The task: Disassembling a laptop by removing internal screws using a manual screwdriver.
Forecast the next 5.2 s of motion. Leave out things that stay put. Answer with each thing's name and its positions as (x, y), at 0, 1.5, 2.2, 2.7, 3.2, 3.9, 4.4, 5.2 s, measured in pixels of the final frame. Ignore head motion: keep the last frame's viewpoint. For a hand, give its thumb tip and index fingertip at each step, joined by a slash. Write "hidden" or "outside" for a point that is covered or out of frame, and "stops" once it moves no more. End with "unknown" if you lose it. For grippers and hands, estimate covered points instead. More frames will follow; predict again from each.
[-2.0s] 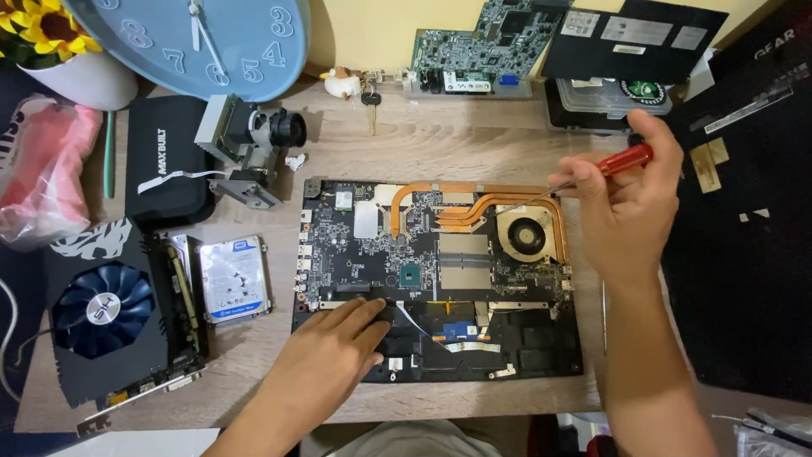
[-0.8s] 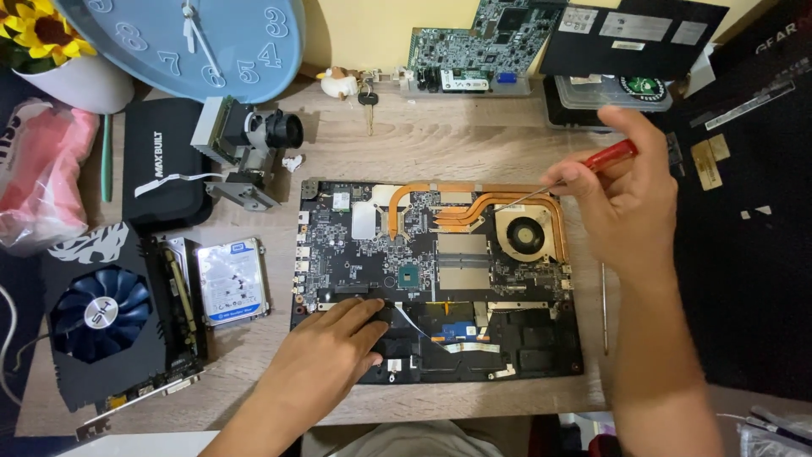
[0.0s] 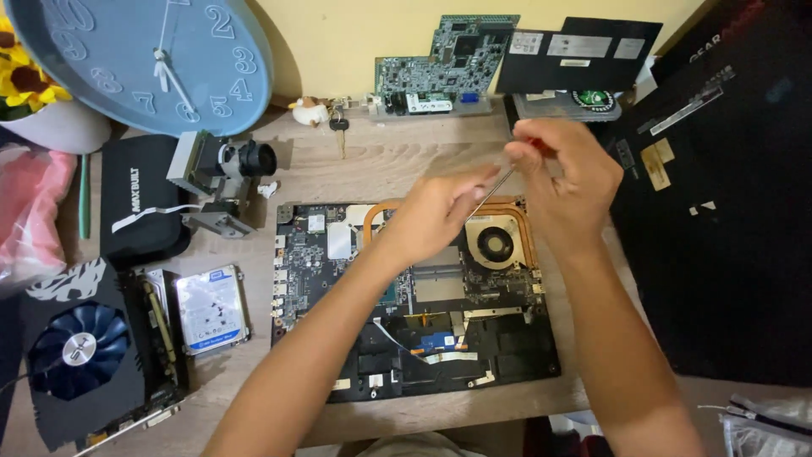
red-handled screwdriver: (507, 169) (495, 154) (495, 154) (499, 157) (502, 172) (600, 167) (679, 268) (635, 281)
left hand: (483, 192)/(498, 189) (495, 186)/(483, 180) (484, 194)/(474, 200) (477, 206)/(469, 209) (460, 226)/(453, 220) (449, 223)/(458, 213) (456, 216)/(454, 218) (189, 329)/(195, 332)
right hand: (500, 145)/(515, 125) (491, 152)/(491, 112) (485, 160)/(489, 122) (487, 161)/(496, 124) (494, 163)/(507, 120) (572, 167)/(618, 125) (705, 257)/(795, 242) (697, 283)/(692, 263)

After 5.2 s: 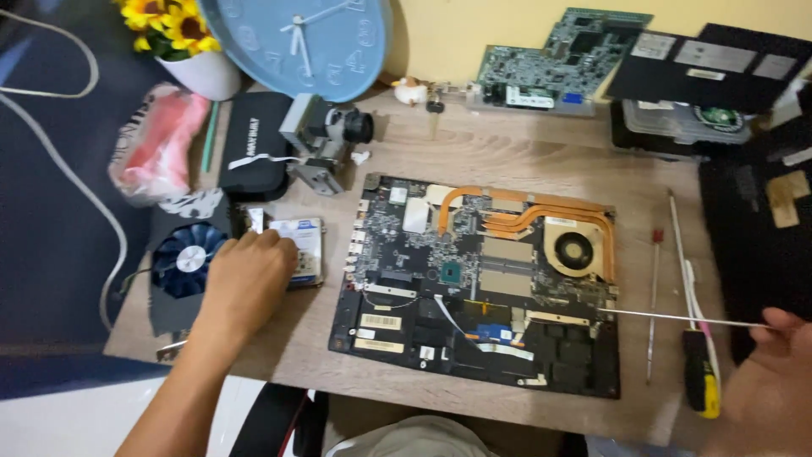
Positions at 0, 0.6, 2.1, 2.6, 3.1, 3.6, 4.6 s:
red-handled screwdriver: (730, 322) (712, 267) (632, 219) (646, 224) (652, 227) (650, 240) (654, 244)
left hand: (275, 264)/(279, 268) (295, 267)/(294, 249) (599, 237)/(601, 248) (617, 245)/(605, 252) (619, 256)/(593, 259) (602, 264)/(586, 257) (548, 262)/(549, 262)
right hand: outside/(811, 316) (690, 267)/(774, 248) (642, 222)/(638, 189) (645, 213)/(645, 193) (639, 217)/(650, 190) (625, 225)/(643, 199) (623, 235)/(655, 192)

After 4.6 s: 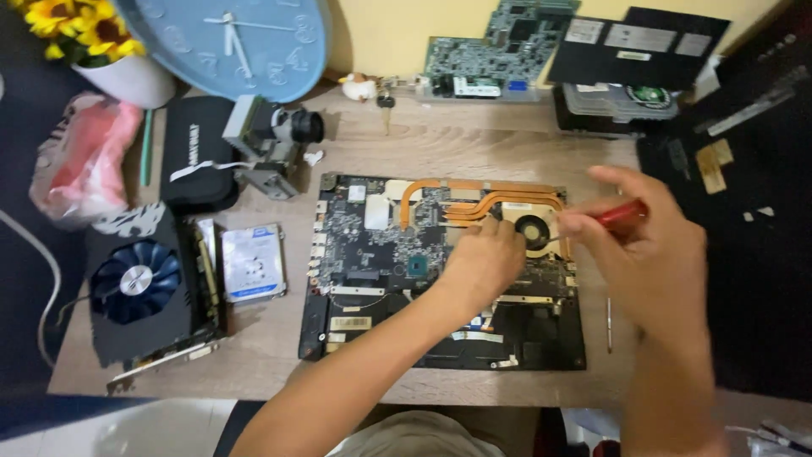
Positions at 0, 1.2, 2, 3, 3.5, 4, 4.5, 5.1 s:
red-handled screwdriver: (599, 222) (639, 294) (655, 263) (476, 205) (447, 179) (447, 171) (450, 164) (455, 173)
left hand: (507, 249)/(508, 248) (225, 277)/(233, 293) (260, 265)/(266, 261) (396, 324)/(387, 288) (417, 227)/(427, 217) (437, 213)/(438, 217) (444, 209)/(440, 216) (447, 212)/(431, 220)
right hand: (571, 217)/(595, 173) (663, 278)/(693, 255) (622, 240)/(656, 214) (456, 193)/(475, 165) (408, 186)/(429, 120) (429, 170)/(437, 143) (426, 168)/(437, 119) (421, 171)/(436, 119)

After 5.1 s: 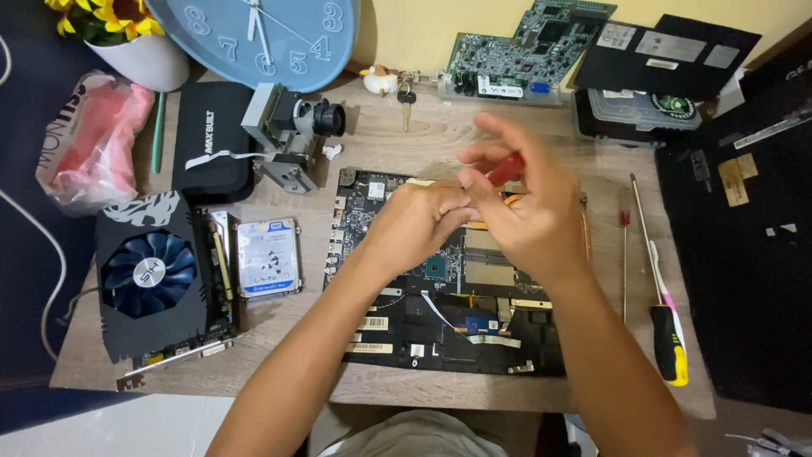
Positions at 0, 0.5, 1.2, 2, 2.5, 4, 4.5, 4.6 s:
red-handled screwdriver: (495, 176) (501, 174) (493, 180) (502, 194) (615, 271) (605, 293) stops
left hand: (479, 215)/(462, 222) (479, 217)/(456, 222) (441, 237)/(451, 218) (421, 229)/(433, 227) (422, 233)/(438, 221) (434, 229)/(433, 228) (415, 234)/(438, 223) (415, 233)/(438, 224)
right hand: (465, 173)/(483, 120) (476, 166)/(502, 113) (466, 176)/(484, 123) (472, 189)/(494, 140) (649, 251)/(697, 230) (648, 279)/(678, 265) stops

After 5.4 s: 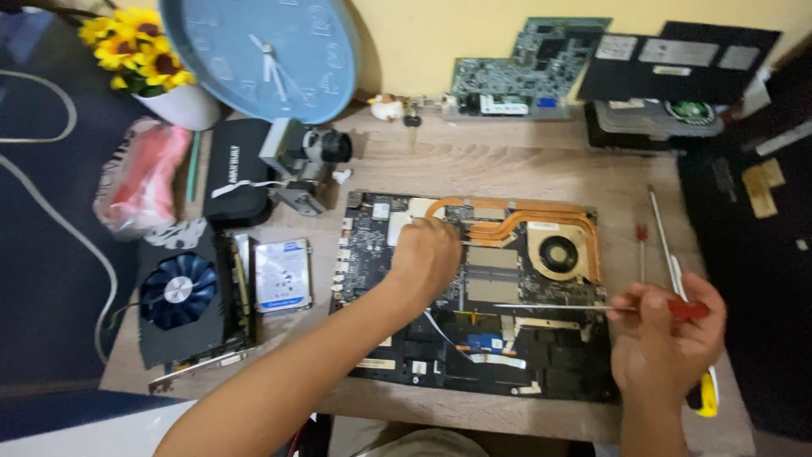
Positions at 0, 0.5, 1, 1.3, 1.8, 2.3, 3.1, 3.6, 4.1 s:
red-handled screwdriver: (609, 307) (609, 307) (610, 307) (615, 305) (618, 208) (599, 231) (551, 217) (488, 212) (484, 212)
left hand: (442, 241)/(432, 247) (419, 253)/(442, 236) (446, 252)/(437, 241) (450, 250)/(435, 241) (423, 248)/(431, 242) (419, 249)/(441, 239) (430, 238)/(428, 233) stops
right hand: (651, 292)/(688, 280) (648, 290)/(686, 275) (650, 290)/(685, 277) (660, 290)/(698, 275) (652, 180)/(699, 166) (624, 206)/(658, 189) (546, 206)/(577, 177) (483, 197)/(498, 167) (479, 196)/(492, 165)

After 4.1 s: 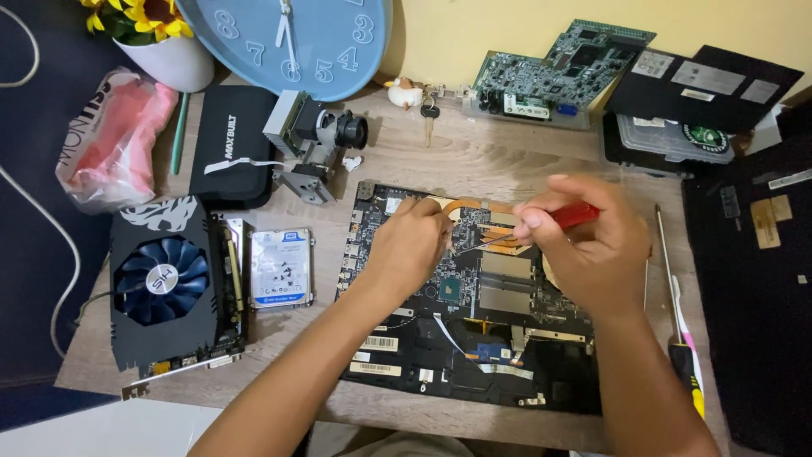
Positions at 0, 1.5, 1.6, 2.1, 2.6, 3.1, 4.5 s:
red-handled screwdriver: (535, 227) (508, 195) (511, 192) (519, 210) (513, 221) (507, 218) (630, 225)
left hand: (443, 244)/(445, 235) (495, 231)/(485, 230) (494, 230)/(496, 222) (457, 254)/(465, 239) (451, 256)/(451, 244) (456, 256)/(453, 239) (459, 252)/(452, 254)
right hand: (531, 209)/(552, 178) (481, 199)/(512, 140) (489, 198)/(519, 141) (503, 219)/(514, 168) (490, 232)/(519, 186) (504, 224)/(513, 187) (687, 213)/(720, 198)

